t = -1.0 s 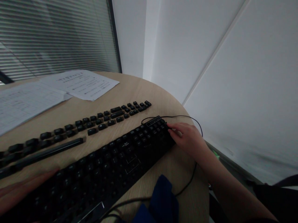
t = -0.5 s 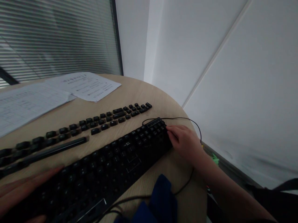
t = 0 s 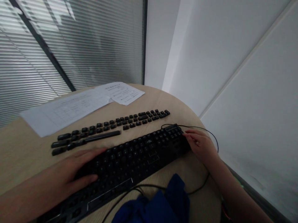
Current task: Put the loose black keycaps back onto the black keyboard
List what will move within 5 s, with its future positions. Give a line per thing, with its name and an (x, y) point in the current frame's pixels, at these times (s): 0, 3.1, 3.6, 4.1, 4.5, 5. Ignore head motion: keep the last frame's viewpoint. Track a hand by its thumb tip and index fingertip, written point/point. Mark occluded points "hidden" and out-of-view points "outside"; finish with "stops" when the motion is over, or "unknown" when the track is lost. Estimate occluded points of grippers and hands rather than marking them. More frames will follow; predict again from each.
left hand: (90, 172)/(102, 152) (48, 219)/(56, 212) (45, 222)/(54, 215) outside/(55, 215) outside/(57, 212) (48, 222)/(58, 217)
right hand: (187, 136)/(182, 136) (154, 151)/(151, 149) (158, 145)/(156, 145) unknown

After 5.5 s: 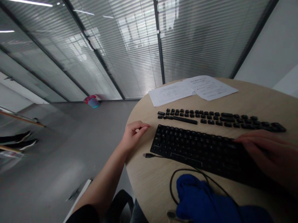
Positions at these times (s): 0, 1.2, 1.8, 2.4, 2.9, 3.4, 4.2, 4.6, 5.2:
black keycap: (168, 110) (168, 109) (162, 141) (164, 139) (164, 140) (164, 141) hidden hidden hidden
left hand: (148, 128)/(151, 129) (167, 109)/(169, 109) (162, 142)/(163, 142) (162, 142)/(164, 142) (163, 141)/(164, 143) (164, 141)/(163, 144) (157, 133)/(162, 127) (158, 135)/(163, 131) (158, 135)/(163, 132)
right hand: (245, 144)/(239, 142) (252, 142)/(244, 141) (253, 144)/(245, 143) (250, 143)/(243, 143) (251, 143)/(243, 142) (242, 141)/(236, 142) (213, 126)/(211, 126) (178, 107)/(177, 107) (173, 109)/(173, 109)

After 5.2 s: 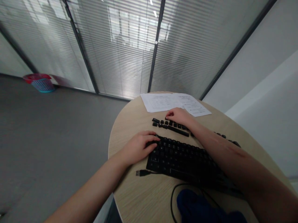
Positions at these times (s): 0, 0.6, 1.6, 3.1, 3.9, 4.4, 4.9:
black keycap: (167, 118) (169, 113) (169, 160) hidden hidden hidden hidden
black keycap: (171, 122) (171, 122) (171, 122) (171, 122) (171, 122) (170, 118) (178, 140)
right hand: (167, 118)/(166, 118) (171, 115)/(169, 115) (170, 160)/(168, 160) (187, 144)/(183, 144) (173, 119)/(173, 120) (171, 118)/(170, 118) (180, 139)/(178, 138)

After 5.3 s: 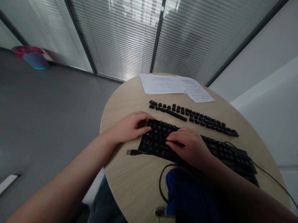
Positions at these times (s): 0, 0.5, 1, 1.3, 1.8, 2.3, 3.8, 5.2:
black keycap: (174, 105) (174, 105) (174, 105) (174, 105) (174, 105) (174, 105) (173, 143) (171, 143)
left hand: (151, 128)/(155, 121) (151, 128)/(155, 121) (151, 128)/(155, 121) (151, 128)/(155, 121) (150, 126)/(154, 121) (150, 127)/(155, 122) (150, 126)/(154, 120) (158, 140)/(164, 129)
right hand: (168, 141)/(167, 142) (168, 142)/(167, 144) (168, 142)/(166, 144) (169, 147)/(166, 146) (189, 114)/(185, 114) (177, 105)/(176, 104) (175, 144)/(173, 145) (171, 144)/(171, 146)

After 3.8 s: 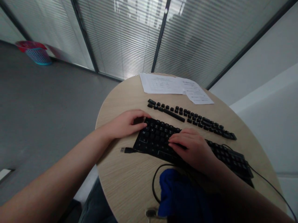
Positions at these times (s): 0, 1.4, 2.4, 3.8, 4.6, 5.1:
black keycap: (177, 108) (177, 108) (177, 108) (173, 105) (184, 135) (172, 144)
left hand: (147, 124)/(151, 119) (154, 139)/(160, 128) (173, 124)/(165, 127) (172, 125)/(169, 126) (169, 124)/(170, 124) (168, 126)/(170, 126)
right hand: (171, 143)/(169, 144) (167, 143)/(166, 146) (183, 129)/(180, 131) (173, 105)/(172, 103) (189, 139)/(184, 139) (173, 146)/(172, 144)

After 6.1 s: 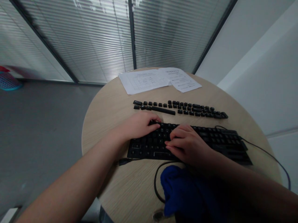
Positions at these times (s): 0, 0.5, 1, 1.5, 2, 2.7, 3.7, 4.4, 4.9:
black keycap: (169, 102) (169, 102) (169, 102) (167, 102) (171, 142) (174, 144) (178, 148) hidden hidden
right hand: (168, 146)/(168, 148) (192, 107)/(188, 107) (171, 101)/(171, 100) (169, 102)/(168, 100) (179, 140)/(177, 140) (175, 144)/(173, 145) (182, 147)/(171, 144) (182, 101)/(179, 100) (173, 101)/(173, 100)

